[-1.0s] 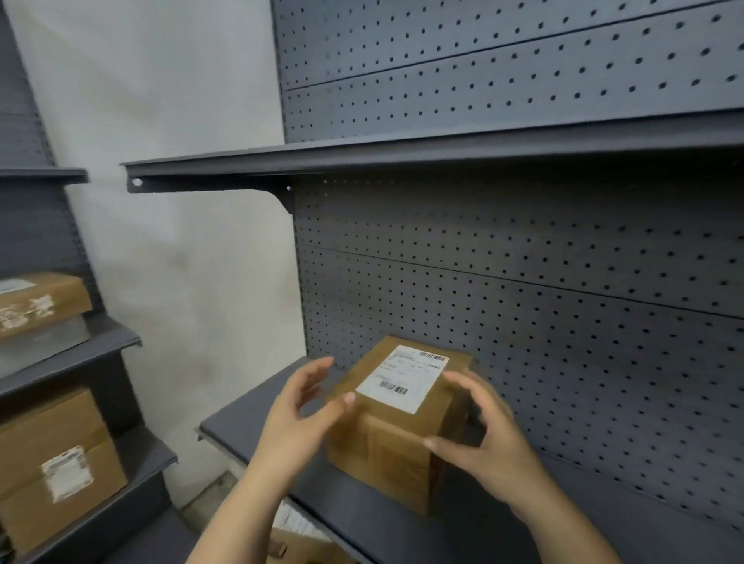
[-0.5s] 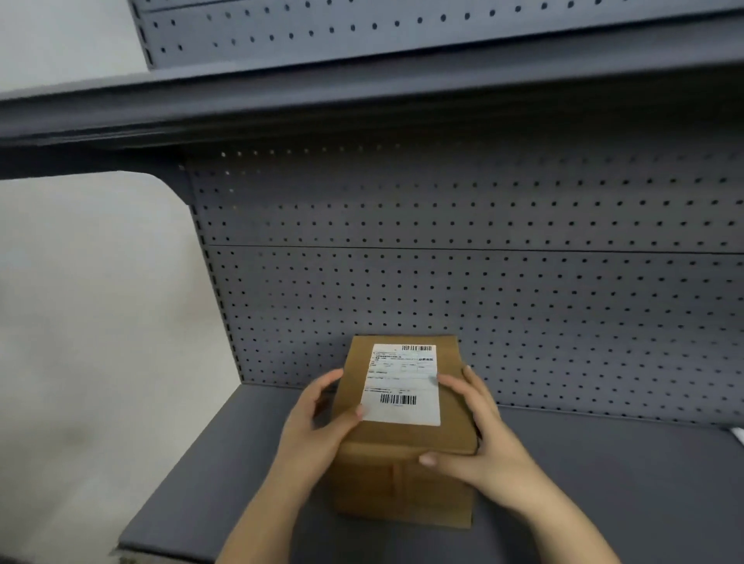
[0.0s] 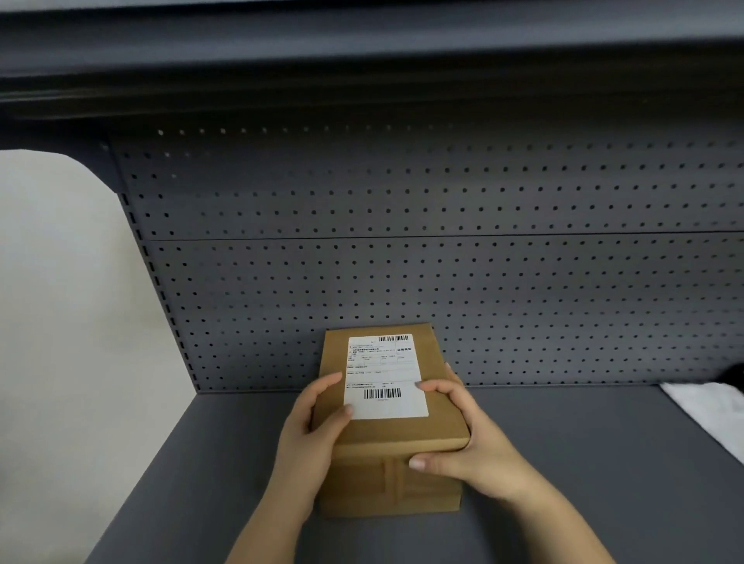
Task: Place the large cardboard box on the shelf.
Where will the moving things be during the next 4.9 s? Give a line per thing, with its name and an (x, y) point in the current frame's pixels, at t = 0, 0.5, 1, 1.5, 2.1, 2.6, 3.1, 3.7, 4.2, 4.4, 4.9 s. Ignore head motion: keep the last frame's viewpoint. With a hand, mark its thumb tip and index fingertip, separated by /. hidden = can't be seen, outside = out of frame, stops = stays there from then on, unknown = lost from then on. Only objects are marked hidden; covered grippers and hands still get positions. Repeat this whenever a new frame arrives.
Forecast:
large brown cardboard box with white shipping label: (389, 419) (510, 415) outside hidden hidden hidden hidden outside outside outside outside
left hand: (352, 404)/(344, 369) (460, 384)/(459, 345) outside unknown
right hand: (408, 471)/(414, 384) (549, 470)/(552, 369) outside unknown

